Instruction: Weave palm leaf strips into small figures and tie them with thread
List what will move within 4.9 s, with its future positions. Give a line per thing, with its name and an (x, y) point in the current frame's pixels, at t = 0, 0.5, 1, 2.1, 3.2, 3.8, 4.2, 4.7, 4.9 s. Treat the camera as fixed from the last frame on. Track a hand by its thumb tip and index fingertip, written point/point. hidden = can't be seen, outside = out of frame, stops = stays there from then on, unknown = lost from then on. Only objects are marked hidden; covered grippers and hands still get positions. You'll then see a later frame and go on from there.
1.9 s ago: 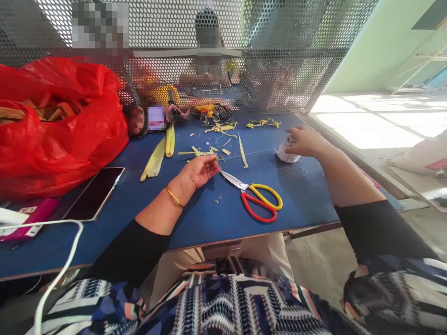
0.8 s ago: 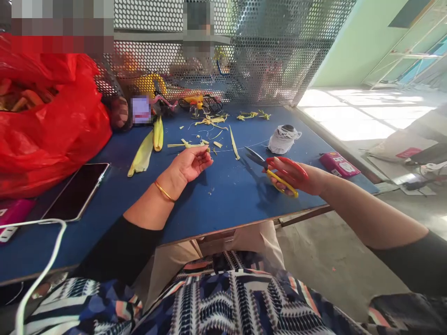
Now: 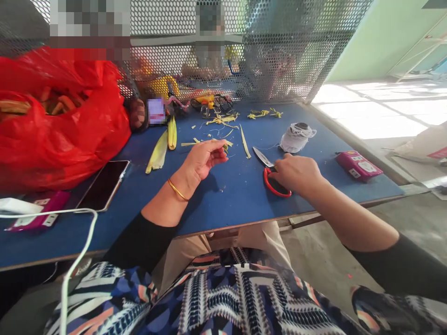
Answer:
cross-shaped palm leaf figure: (198, 142) (198, 142) (198, 142) (211, 137) (217, 148) (219, 148) (220, 148) (221, 153) (221, 153)
small folded green leaf piece: (226, 147) (218, 141) (228, 137) (225, 138) (226, 136) (219, 147) (219, 148) (220, 152) (220, 153)
length of thin white thread: (230, 156) hidden hidden (226, 176) stops
left hand: (225, 142)/(223, 146) (219, 142)/(219, 145) (227, 166)/(229, 165) (218, 142)/(212, 148) (217, 147)/(218, 145) (220, 147)/(219, 145) (223, 149)/(221, 143) (224, 154)/(222, 148) (224, 155)/(222, 149)
right hand: (267, 172)/(273, 173) (213, 141)/(221, 150) (229, 139)/(232, 145) (224, 138)/(227, 144) (229, 138)/(229, 142) (221, 149)/(222, 152) (222, 149)/(224, 152) (222, 152)/(225, 154) (221, 152)/(226, 154)

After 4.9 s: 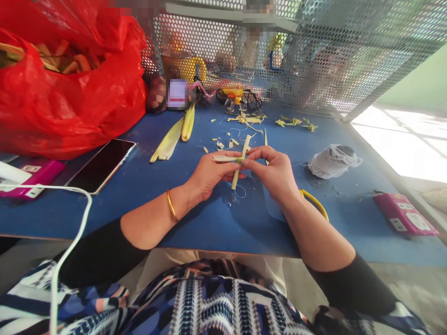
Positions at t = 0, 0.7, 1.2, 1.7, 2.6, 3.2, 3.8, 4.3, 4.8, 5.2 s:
cross-shaped palm leaf figure: (240, 160) (235, 154) (240, 167) (241, 160) (243, 161) (241, 163) (233, 161) (236, 164) (235, 166) (232, 165)
left hand: (245, 165)/(243, 156) (239, 153)/(237, 152) (244, 165)/(244, 165) (249, 163)/(242, 165) (256, 162)/(244, 162) (251, 165)/(239, 163) (244, 160)/(236, 159) (245, 166)/(239, 164) (245, 164)/(238, 173) (238, 167)/(233, 176)
right hand: (242, 161)/(247, 165) (240, 166)/(228, 170) (243, 161)/(243, 164) (247, 159)/(251, 160) (248, 159)/(253, 160) (248, 160)/(247, 152) (242, 163)/(237, 165) (246, 163)/(241, 168) (244, 164)/(239, 167) (242, 164)/(237, 171)

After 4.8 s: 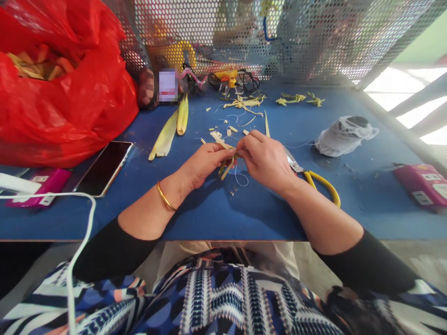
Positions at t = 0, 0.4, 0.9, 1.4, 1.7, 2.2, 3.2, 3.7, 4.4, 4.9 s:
cross-shaped palm leaf figure: (233, 154) (229, 154) (230, 149) (227, 150) (232, 147) (228, 147) (215, 139) (219, 145) (229, 154) (233, 154)
length of thin white thread: (242, 178) (242, 178) (242, 178) (242, 178) (242, 178) (242, 178) (239, 175) (237, 179) (239, 169) (237, 159)
left hand: (243, 150)/(237, 161) (237, 154)/(232, 165) (236, 152)/(232, 162) (232, 151)/(230, 160) (237, 153)/(234, 162) (235, 151)/(234, 159) (221, 139)/(223, 146) (224, 145)/(225, 151) (232, 154)/(233, 160) (237, 157)/(239, 163)
right hand: (242, 151)/(238, 155) (239, 151)/(236, 159) (238, 151)/(239, 159) (240, 151)/(231, 155) (241, 153)/(240, 160) (241, 148)/(235, 154) (234, 165)/(243, 166) (233, 172)/(236, 175) (230, 154)/(242, 158) (242, 146)/(245, 153)

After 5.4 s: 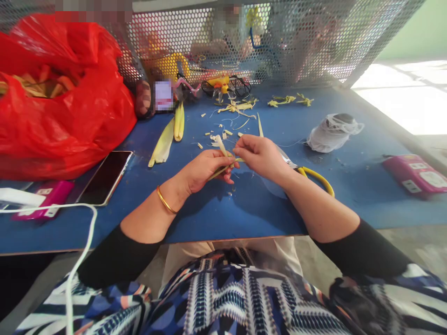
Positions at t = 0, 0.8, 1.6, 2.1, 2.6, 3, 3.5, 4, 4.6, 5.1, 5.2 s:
cross-shaped palm leaf figure: (230, 159) (229, 158) (223, 153) (223, 152) (238, 163) (219, 144) (221, 148) (232, 156) (230, 154) (235, 162) (237, 163)
length of thin white thread: (234, 160) (235, 156) (232, 160) (233, 161) (240, 171) (226, 153) hidden hidden hidden (235, 177) (236, 178)
left hand: (237, 160)/(238, 167) (230, 156)/(235, 162) (225, 150)/(230, 153) (227, 150)/(230, 154) (245, 165)/(245, 173) (222, 145)/(227, 152) (231, 151)/(229, 160) (243, 159)/(236, 162) (238, 154)/(229, 160) (246, 163)/(233, 169) (247, 165)/(235, 170)
right hand: (236, 151)/(239, 156) (240, 142)/(241, 150) (236, 159)/(245, 163) (244, 147)/(247, 153) (234, 152)/(242, 157) (229, 158)/(236, 164) (228, 160)/(227, 170) (239, 148)/(239, 153) (240, 143)/(236, 148) (235, 147)/(240, 154) (234, 147)/(242, 153)

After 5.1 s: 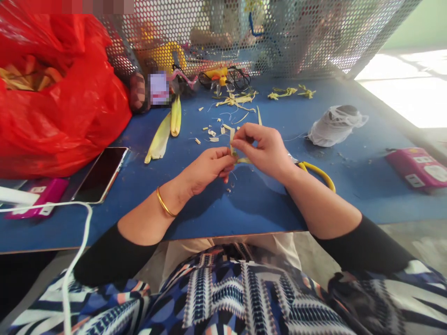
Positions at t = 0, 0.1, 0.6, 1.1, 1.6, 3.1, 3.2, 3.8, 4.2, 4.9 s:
cross-shaped palm leaf figure: (233, 157) (235, 158) (223, 139) (230, 149) (234, 146) (233, 147) (230, 143) (218, 142) (235, 155) (219, 143)
left hand: (244, 159)/(231, 164) (245, 160)/(234, 166) (230, 140)/(225, 147) (237, 154)/(229, 154) (244, 149)/(236, 145) (244, 152)/(237, 149) (242, 148)/(237, 146) (224, 146)/(223, 149) (245, 161)/(236, 160) (224, 148)/(221, 151)
right hand: (233, 142)/(238, 149) (233, 141)/(240, 148) (230, 148)/(237, 156) (237, 139)/(240, 147) (230, 146)/(238, 151) (229, 143)/(240, 150) (227, 146)/(237, 155) (232, 144)/(230, 152) (235, 145)/(241, 150) (230, 147)/(231, 155)

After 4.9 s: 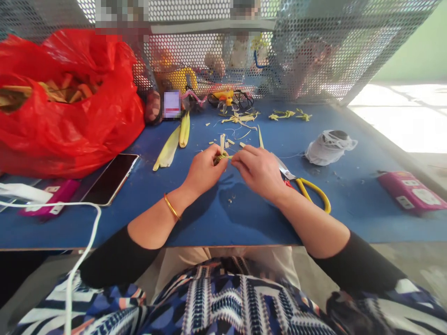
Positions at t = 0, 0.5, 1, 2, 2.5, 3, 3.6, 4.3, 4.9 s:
cross-shaped palm leaf figure: (223, 156) (233, 156) (225, 154) (232, 162) (237, 183) (235, 184) stops
left hand: (228, 161)/(225, 163) (240, 161)/(237, 156) (229, 156)/(231, 157) (230, 171)/(225, 169) (230, 176)/(237, 181) (226, 178)/(226, 184) (219, 180)/(221, 186) (231, 171)/(229, 175) (234, 167)/(231, 173)
right hand: (234, 161)/(234, 168) (237, 156)/(241, 161) (234, 161)/(237, 168) (242, 164)/(240, 167) (239, 171)/(240, 174) (237, 175)/(236, 180) (237, 178)/(236, 185) (236, 174)/(238, 180) (235, 173)/(238, 179)

